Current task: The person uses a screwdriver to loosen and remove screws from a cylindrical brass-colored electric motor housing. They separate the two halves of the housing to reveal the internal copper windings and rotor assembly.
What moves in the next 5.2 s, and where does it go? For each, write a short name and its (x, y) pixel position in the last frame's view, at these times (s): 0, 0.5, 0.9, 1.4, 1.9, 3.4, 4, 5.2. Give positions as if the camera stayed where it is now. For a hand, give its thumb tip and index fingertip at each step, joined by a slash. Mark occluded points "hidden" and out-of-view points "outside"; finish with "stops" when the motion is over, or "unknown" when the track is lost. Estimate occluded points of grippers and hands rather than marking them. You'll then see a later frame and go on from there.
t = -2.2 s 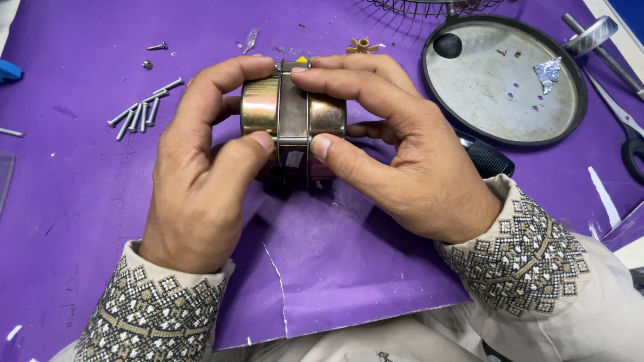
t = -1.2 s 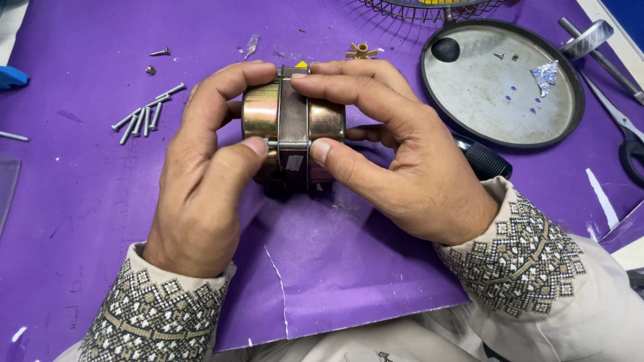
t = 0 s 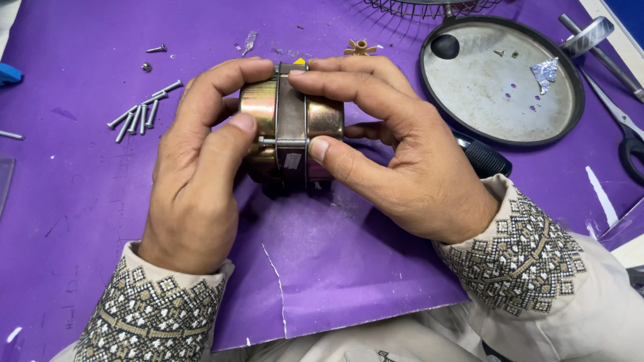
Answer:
long silver bolt: (287, 142) (288, 142) (288, 134) (287, 137) (287, 142) (289, 147) (311, 139) hidden
small silver hex nut: (262, 141) (261, 136) (261, 132) (261, 133) hidden (233, 240) hidden hidden
left hand: (245, 125)/(265, 71) (254, 131)/(267, 69) (253, 144)/(269, 75) (255, 150)/(271, 71) (250, 138)/(270, 70) (262, 151)/(272, 51) (270, 142)/(266, 60) (288, 167)/(241, 55)
right hand: (320, 154)/(296, 80) (319, 153)/(295, 81) (320, 149)/(297, 76) (321, 151)/(297, 79) (320, 153)/(300, 80) (326, 154)/(307, 75) (330, 160)/(326, 125) (342, 148)/(334, 92)

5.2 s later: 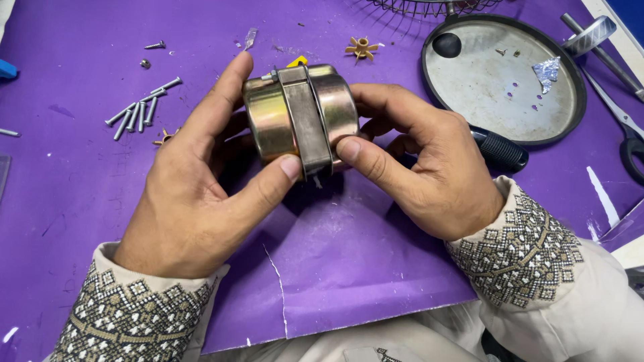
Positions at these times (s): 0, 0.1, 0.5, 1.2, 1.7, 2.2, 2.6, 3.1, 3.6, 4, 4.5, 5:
brass-colored motor housing: (301, 119) (300, 115) (294, 140) (288, 137) (297, 137) (297, 139) (292, 140) (294, 140) (288, 139) (292, 143) stops
black-handled screwdriver: (479, 141) (479, 141) (479, 141) (436, 130) (555, 100) (481, 137) (472, 145) (457, 153) (468, 149) (462, 172) (470, 171) (464, 176)
long silver bolt: (264, 77) (266, 76) (286, 167) (282, 163) (293, 165) (293, 166) (288, 168) (289, 167) (282, 165) (284, 170) stops
small silver hex nut: (274, 75) (273, 74) (273, 166) (272, 164) (282, 165) (282, 167) (276, 168) (277, 167) (268, 166) (271, 170) (270, 169) (275, 166)
left hand: (292, 167)/(245, 52) (290, 176)/(237, 34) (263, 182)/(265, 41) (276, 181)/(272, 55) (286, 180)/(289, 68) (290, 183)/(290, 70) (283, 185)/(288, 69) (283, 186)/(290, 69) (282, 183)/(283, 67) (298, 185)/(288, 69) (297, 184)/(291, 69) (299, 181)/(293, 64)
right hand: (346, 148)/(339, 91) (347, 154)/(342, 82) (350, 158)/(357, 93) (443, 161)/(454, 115) (629, 103)/(628, 99) (575, 121)/(584, 113) (559, 148)/(576, 111) (541, 129)/(523, 136) (536, 169)/(553, 131) (516, 174)/(488, 158) (507, 197)/(499, 156) (490, 196)/(485, 152)

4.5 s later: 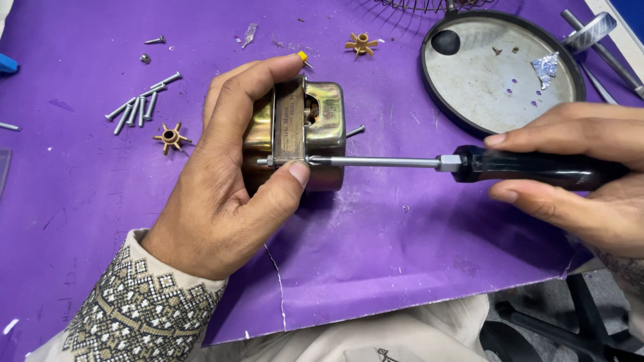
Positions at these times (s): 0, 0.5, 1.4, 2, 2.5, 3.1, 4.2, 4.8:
black-handled screwdriver: (468, 164) (462, 169) (465, 176) (466, 169) (460, 185) (472, 170) (470, 160) (474, 164)
long silver bolt: (284, 161) (288, 159) (296, 162) (299, 161) stops
left hand: (297, 177)/(291, 62) (300, 173)/(292, 57) (266, 174)/(276, 42) (269, 172)/(279, 43) (272, 171)/(281, 44) (275, 174)/(284, 46) (274, 173)/(286, 49) (272, 174)/(286, 52)
right hand: (505, 189)/(496, 149) (488, 188)/(482, 145) (514, 194)/(486, 167) (512, 179)/(472, 148) (532, 188)/(493, 170) (540, 200)/(502, 171) (520, 188)/(509, 142) (537, 190)/(513, 148)

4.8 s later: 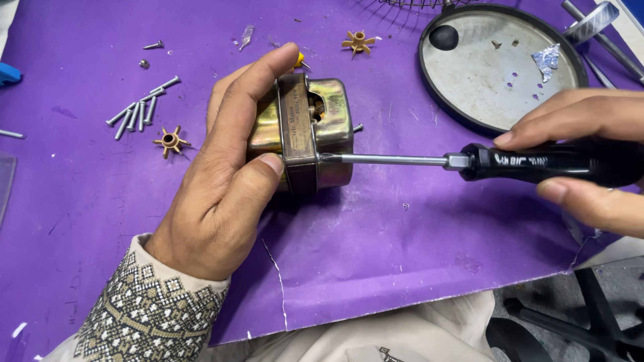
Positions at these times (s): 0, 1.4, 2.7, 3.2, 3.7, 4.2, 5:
black-handled screwdriver: (473, 162) (423, 120) (500, 153) stops
left hand: (269, 174)/(282, 51) (271, 174)/(279, 42) (269, 176)/(274, 46) (262, 151)/(282, 53) (265, 163)/(289, 60) (256, 150)/(284, 60) (256, 147)/(282, 57)
right hand: (537, 187)/(512, 145) (420, 161)/(432, 105) (327, 167)/(329, 120) stops

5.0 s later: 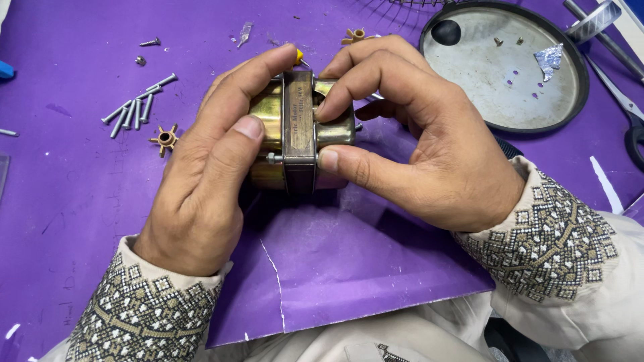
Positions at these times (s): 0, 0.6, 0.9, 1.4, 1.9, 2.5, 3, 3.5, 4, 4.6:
small silver hex nut: (271, 158) (268, 158) (266, 157) (269, 153) (267, 154) (266, 156) (250, 225) (232, 301) stops
left hand: (254, 144)/(280, 50) (243, 139)/(280, 56) (248, 136)/(282, 52) (265, 168)/(281, 45) (257, 151)/(268, 41) (260, 173)/(275, 35) (252, 157)/(276, 48) (259, 156)/(275, 46) (252, 159)/(271, 49) (271, 170)/(273, 52)
right hand: (329, 163)/(332, 114) (330, 163)/(332, 114) (329, 163)/(330, 113) (333, 163)/(332, 113) (332, 163)/(330, 113) (333, 164)/(332, 114) (333, 164)/(332, 114) (335, 165)/(334, 115) (341, 164)/(337, 110) (345, 170)/(330, 88)

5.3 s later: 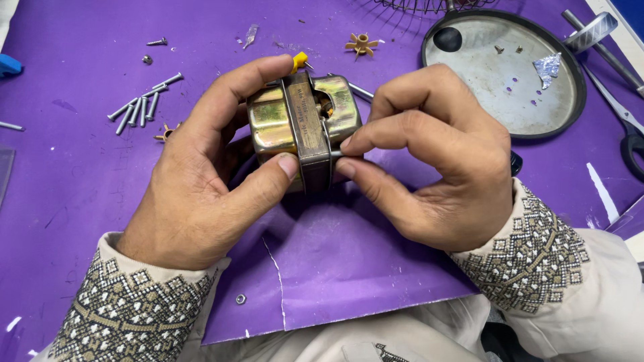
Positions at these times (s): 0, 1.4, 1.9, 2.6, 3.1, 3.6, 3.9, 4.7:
brass-colored motor housing: (304, 131) (299, 136) (299, 136) (299, 136) (299, 136) (311, 150) stops
black-handled screwdriver: (514, 162) (514, 162) (514, 162) (514, 162) (514, 162) (514, 162) (514, 162) (447, 121)
long silver bolt: (337, 154) (362, 162) (361, 158) hidden hidden hidden hidden hidden
small silver hex nut: hidden hidden (217, 204) hidden hidden hidden hidden (242, 129)
small silver hex nut: (240, 299) (240, 299) (232, 209) (239, 163) (244, 129) stops
left hand: (293, 168)/(289, 63) (227, 311)/(234, 262) (223, 218)/(216, 182) (235, 145)/(235, 128) (228, 93)/(232, 74) (296, 196)/(276, 94) (305, 202)/(292, 88) (308, 219)/(301, 74)
right hand: (347, 164)/(355, 143) (369, 174)/(365, 149) (365, 168)/(358, 135) (333, 101)/(337, 88) (358, 100)/(345, 66) (344, 212)/(331, 87) (345, 222)/(341, 99) (483, 155)/(489, 114)

